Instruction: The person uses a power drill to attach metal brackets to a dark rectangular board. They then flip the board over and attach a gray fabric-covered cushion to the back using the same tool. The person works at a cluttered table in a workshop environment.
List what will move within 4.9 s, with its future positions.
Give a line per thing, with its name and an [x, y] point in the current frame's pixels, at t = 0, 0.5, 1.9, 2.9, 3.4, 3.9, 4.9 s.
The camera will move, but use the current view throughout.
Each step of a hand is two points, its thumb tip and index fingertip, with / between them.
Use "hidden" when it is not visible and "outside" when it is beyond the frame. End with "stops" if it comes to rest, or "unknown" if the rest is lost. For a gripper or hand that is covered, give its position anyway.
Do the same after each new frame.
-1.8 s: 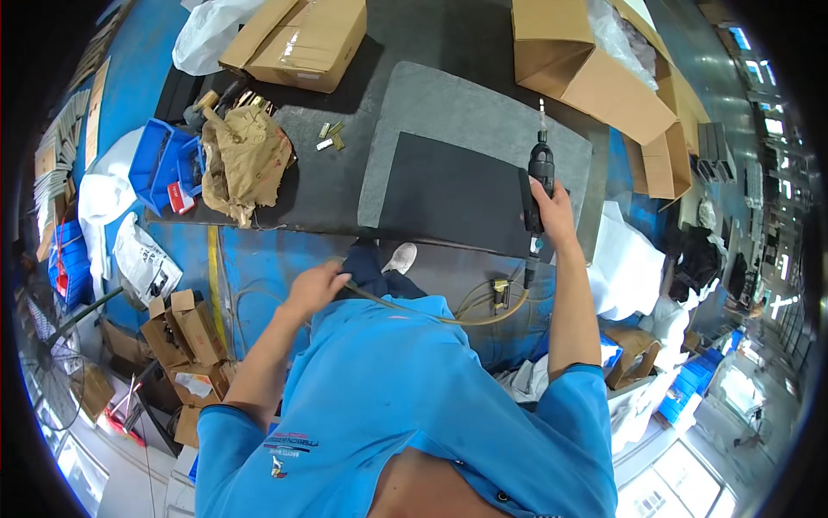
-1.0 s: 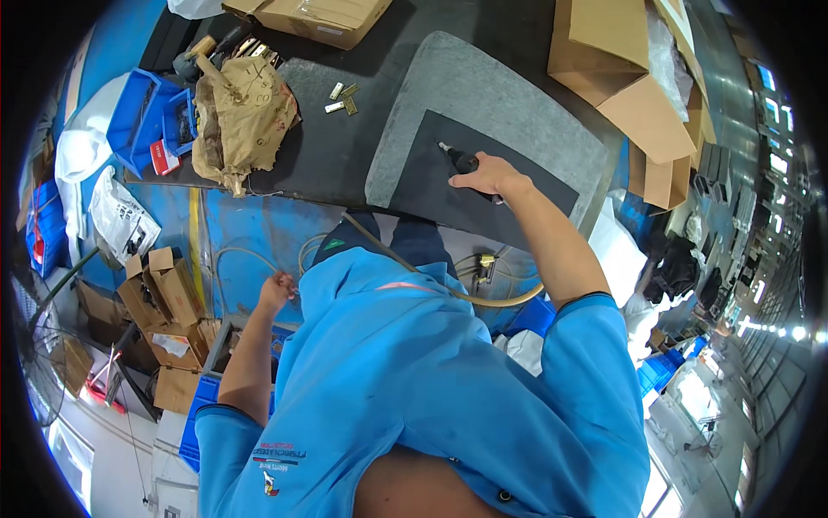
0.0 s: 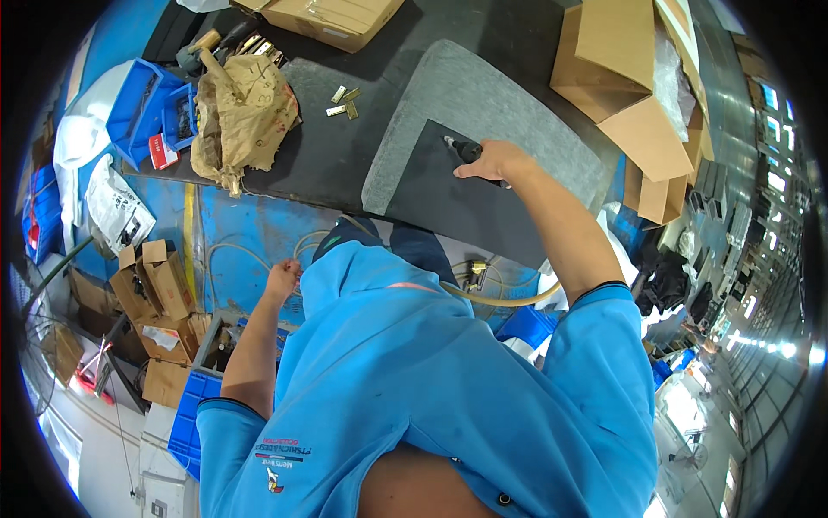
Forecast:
black pneumatic drill: [470, 152] [463, 138] [567, 232] [578, 210] [581, 228] [575, 217] [589, 242]
tan air hose: [494, 302] [499, 277] [531, 336] [563, 302] [572, 320] [563, 310] [575, 324]
left hand: [297, 261]/[300, 268] [304, 254]/[308, 260] [324, 260]/[326, 264] [396, 289]/[397, 293] [398, 290]/[400, 295] stops
right hand: [462, 174]/[486, 162] [467, 164]/[488, 148] [556, 241]/[569, 241] [577, 230]/[586, 220] [575, 244]/[585, 238] [573, 237]/[583, 227] [582, 256]/[591, 248]

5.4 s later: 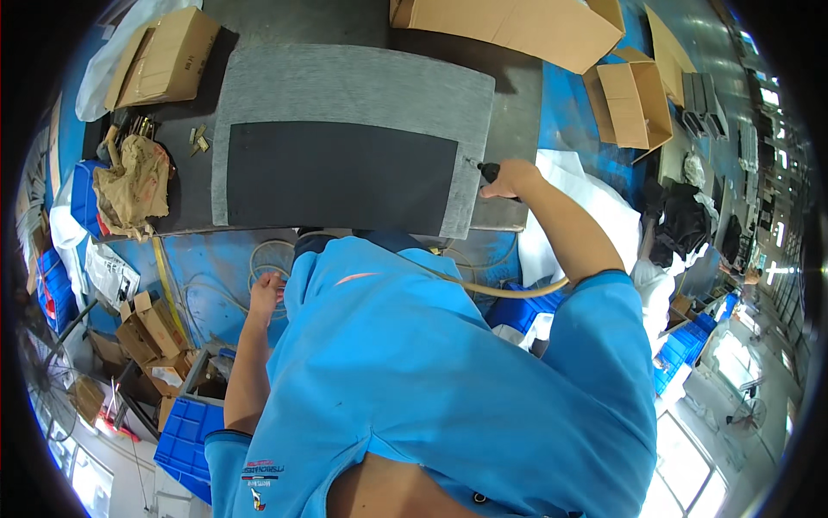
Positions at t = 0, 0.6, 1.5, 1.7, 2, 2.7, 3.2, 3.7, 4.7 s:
black pneumatic drill: [490, 171] [491, 207] [476, 205] [486, 211] [479, 206] [477, 104] [329, 175] [337, 172] [339, 192]
tan air hose: [492, 291] [510, 321] [497, 320] [503, 327] [500, 323] [454, 280] [406, 241] [361, 277] [246, 241]
left hand: [277, 273]/[283, 280] [284, 291]/[289, 295] [277, 280]/[282, 287] [276, 273]/[280, 279] [276, 273]/[281, 279] [274, 297]/[278, 301] [258, 329]/[264, 332] [189, 321]/[194, 325] [165, 130]/[157, 122]
right hand: [487, 196]/[507, 182] [484, 225]/[506, 217] [475, 230]/[497, 218] [478, 233]/[502, 223] [475, 232]/[497, 221] [468, 125]/[487, 105] [346, 183]/[341, 156] [354, 185]/[358, 164] [292, 348]/[305, 348]

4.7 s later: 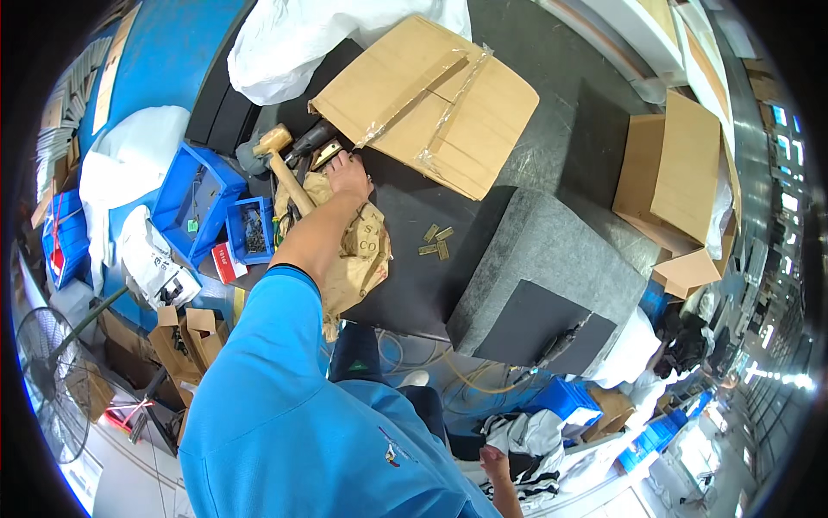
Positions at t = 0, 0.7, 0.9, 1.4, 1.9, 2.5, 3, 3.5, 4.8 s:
brass metal bracket: hidden hidden [351, 165] [386, 185] [429, 279] [470, 362] [484, 357] [521, 310] [525, 307]
brass metal bracket: hidden hidden hidden [352, 168] [435, 270] [478, 359] [489, 354] [526, 309] [604, 330]
slim black hand tool: hidden hidden hidden hidden hidden hidden [317, 171] [400, 341] [597, 345]
left hand: [369, 184]/[353, 161] [361, 172]/[355, 163] [341, 168]/[331, 162] [389, 172]/[383, 164] [440, 259]/[440, 250] [350, 120]/[346, 114] [289, 165]/[289, 160] [398, 304]/[399, 310] [518, 363]/[510, 354]
right hand: [482, 447]/[485, 445] [471, 415]/[470, 409] [475, 391]/[475, 383] [466, 397]/[467, 391] [444, 317]/[456, 291] [465, 364]/[468, 358] [477, 357]/[479, 350] [524, 302]/[515, 297] [591, 349]/[597, 350]

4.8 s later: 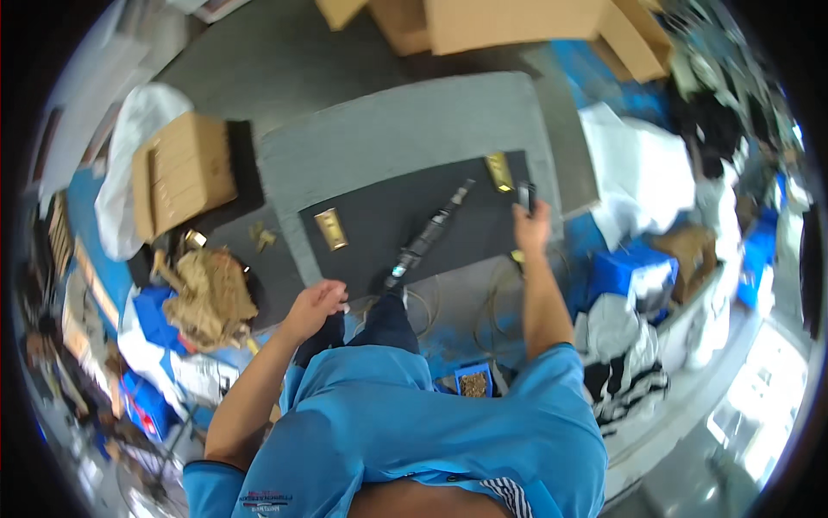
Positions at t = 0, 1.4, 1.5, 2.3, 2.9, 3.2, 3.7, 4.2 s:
handful of brass screws: hidden [154, 317] [154, 317] [152, 304] [153, 304] [153, 304] [135, 319] [133, 320]
left hand: [338, 289]/[342, 284] [178, 304]/[178, 300] [176, 295]/[173, 290] [188, 286]/[183, 279] [185, 275]/[188, 272] [183, 279]/[184, 277] [162, 290]/[165, 286] [161, 290]/[164, 287]
right hand: [516, 209]/[533, 203] [446, 368]/[464, 368] [439, 381]/[457, 381] [404, 406]/[430, 406] [384, 387]/[410, 384] [374, 386]/[401, 384] [374, 377]/[403, 376] [369, 378]/[396, 376]

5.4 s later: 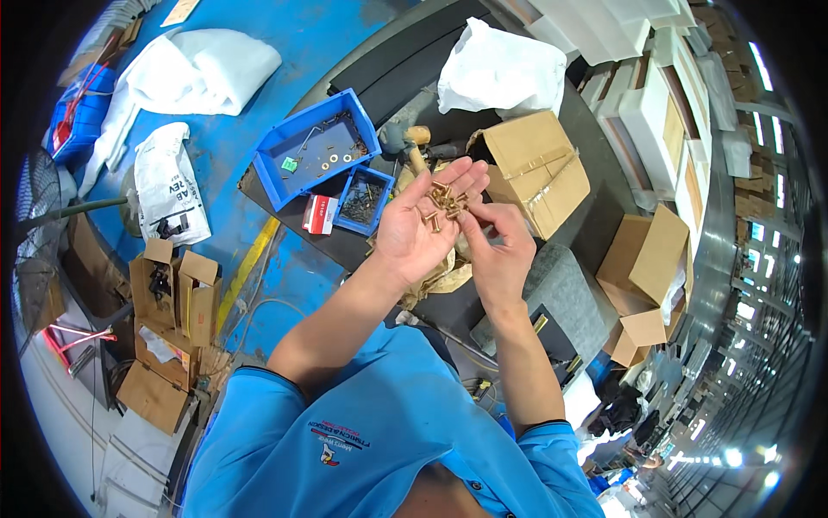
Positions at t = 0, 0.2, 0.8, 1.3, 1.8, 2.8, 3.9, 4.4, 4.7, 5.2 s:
handful of brass screws: [445, 203] [456, 209] [471, 241] [445, 323] [351, 483] hidden hidden hidden hidden hidden
left hand: [426, 170]/[469, 162] [431, 167]/[479, 161] [430, 172]/[496, 186] [426, 221]/[450, 238] [340, 390]/[356, 390] [398, 412]/[403, 408] [388, 418]/[393, 417] [362, 408]/[367, 416] [394, 409]/[398, 411] [485, 384]/[481, 384]
right hand: [467, 220]/[475, 207] [489, 228]/[487, 219] [504, 221]/[501, 210] [518, 264]/[510, 252] [397, 342]/[388, 347] [281, 394]/[287, 394] [362, 313]/[372, 310] [471, 365]/[468, 367] [482, 368]/[478, 370] [518, 315]/[521, 319]

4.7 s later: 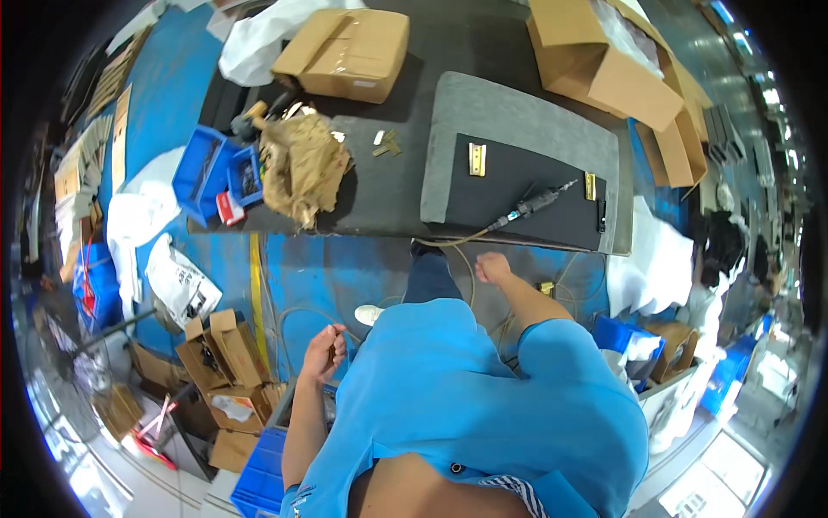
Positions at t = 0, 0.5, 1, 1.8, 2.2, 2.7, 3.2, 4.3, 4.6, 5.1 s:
black pneumatic drill: [537, 202] [537, 202] [537, 202] [537, 202] [537, 202] [537, 202] [537, 202] [561, 196] [538, 186] [545, 160]
tan air hose: [453, 242] [453, 242] [453, 242] [453, 242] [453, 242] [453, 242] [453, 242] [558, 331] [583, 357] [607, 301]
brass metal bracket: [477, 159] [471, 161] [460, 159] [536, 201] [552, 190] [551, 174] [516, 181] [484, 164] [472, 162] [480, 148]
left hand: [328, 326]/[340, 329] [360, 233]/[365, 238] [438, 156]/[440, 158] [514, 188]/[512, 187] [524, 170]/[519, 169] [479, 167]/[490, 165] [488, 198]/[487, 205] [475, 184]/[473, 188] [469, 182]/[468, 185] [477, 168]/[474, 173]
right hand: [477, 254]/[475, 260] [460, 169]/[472, 172] [451, 186]/[463, 181] [509, 216]/[518, 209] [528, 201]/[533, 196] [528, 186]/[529, 183] [522, 187]/[507, 192] [560, 226]/[571, 198] [534, 217]/[547, 193] [548, 196]/[559, 162]

